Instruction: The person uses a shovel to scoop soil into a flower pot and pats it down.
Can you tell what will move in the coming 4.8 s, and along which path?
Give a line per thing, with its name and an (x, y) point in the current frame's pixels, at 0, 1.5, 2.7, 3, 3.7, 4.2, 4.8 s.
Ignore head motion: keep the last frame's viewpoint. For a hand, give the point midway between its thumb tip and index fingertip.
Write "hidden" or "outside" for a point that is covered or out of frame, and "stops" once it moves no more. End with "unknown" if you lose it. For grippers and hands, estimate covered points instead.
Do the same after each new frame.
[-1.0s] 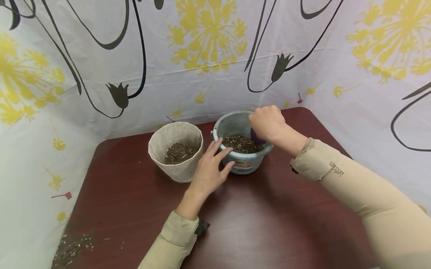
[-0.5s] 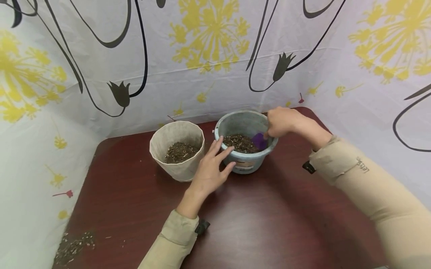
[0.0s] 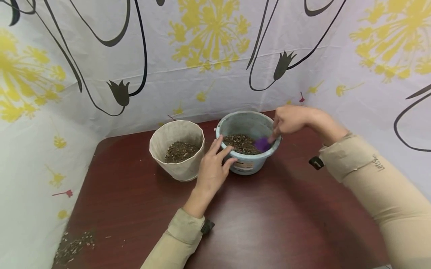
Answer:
purple shovel with pink handle: (268, 140) (252, 139) (256, 135) (258, 133) (257, 127) (247, 124) (229, 125)
left hand: (239, 154) (239, 153) (233, 150) (232, 148) (223, 146) (209, 150) (198, 156)
right hand: (278, 140) (263, 134) (271, 132) (273, 131) (274, 127) (263, 123) (245, 122)

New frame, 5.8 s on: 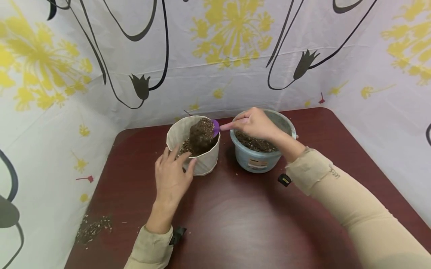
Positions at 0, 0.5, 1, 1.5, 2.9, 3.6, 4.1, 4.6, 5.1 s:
purple shovel with pink handle: (220, 128) (214, 130) (215, 128) (217, 122) (271, 124) (272, 133) (283, 134) (273, 139) (271, 139)
left hand: (197, 156) (196, 156) (196, 156) (200, 154) (244, 150) (254, 153) stops
right hand: (230, 124) (223, 128) (225, 131) (230, 121) (284, 119) (283, 130) (295, 133) (284, 140) (278, 138)

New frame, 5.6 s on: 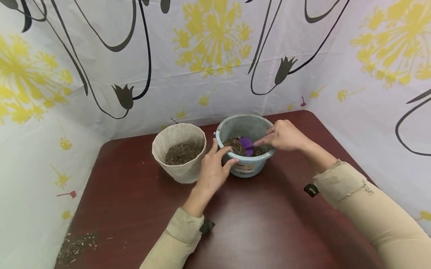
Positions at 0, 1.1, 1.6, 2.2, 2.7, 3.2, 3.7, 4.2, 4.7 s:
purple shovel with pink handle: (253, 145) (256, 139) (261, 136) (265, 136) (260, 130) (249, 127) (235, 128) (216, 130) (206, 129)
left hand: (239, 154) (239, 155) (240, 155) (240, 155) (235, 146) (221, 147) (204, 155) (182, 161) (179, 164)
right hand: (261, 143) (267, 136) (273, 134) (278, 134) (274, 127) (263, 124) (255, 129) (227, 127) (215, 127)

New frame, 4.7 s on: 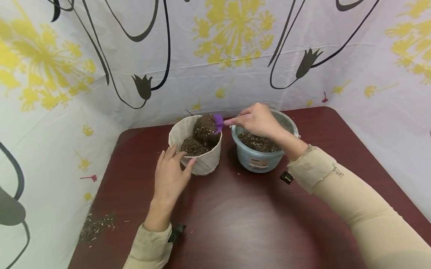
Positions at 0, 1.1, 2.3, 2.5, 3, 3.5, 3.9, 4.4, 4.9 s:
purple shovel with pink handle: (224, 123) (234, 116) (269, 138) (265, 135) (283, 132) (279, 134) (275, 139) (268, 141) (271, 137)
left hand: (195, 157) (209, 151) (253, 149) stops
right hand: (232, 121) (248, 115) (283, 132) (278, 133) (299, 131) (291, 133) (284, 138) (279, 137) (282, 133)

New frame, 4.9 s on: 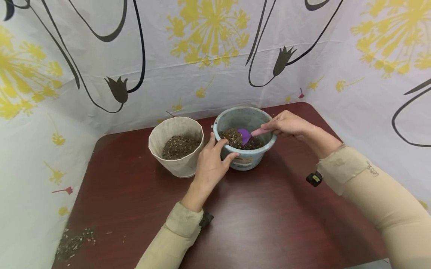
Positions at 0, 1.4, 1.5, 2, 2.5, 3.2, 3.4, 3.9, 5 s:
purple shovel with pink handle: (251, 134) (265, 129) (266, 129) (270, 129) (274, 129) (268, 124) (264, 122) (250, 121) (210, 127)
left hand: (237, 148) (238, 148) (237, 148) (237, 148) (237, 148) (232, 142) (227, 143) (214, 145) (178, 158)
right hand: (262, 130) (278, 126) (280, 126) (285, 127) (288, 127) (283, 121) (278, 120) (263, 117) (222, 123)

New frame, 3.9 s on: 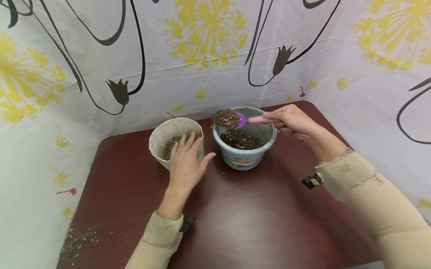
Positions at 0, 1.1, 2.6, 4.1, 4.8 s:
purple shovel with pink handle: (248, 120) (208, 127) (196, 124) (247, 124) (248, 120)
left hand: (213, 145) (177, 159) (178, 159) (233, 151) (235, 150)
right hand: (261, 116) (220, 123) (211, 126) (260, 124) (262, 120)

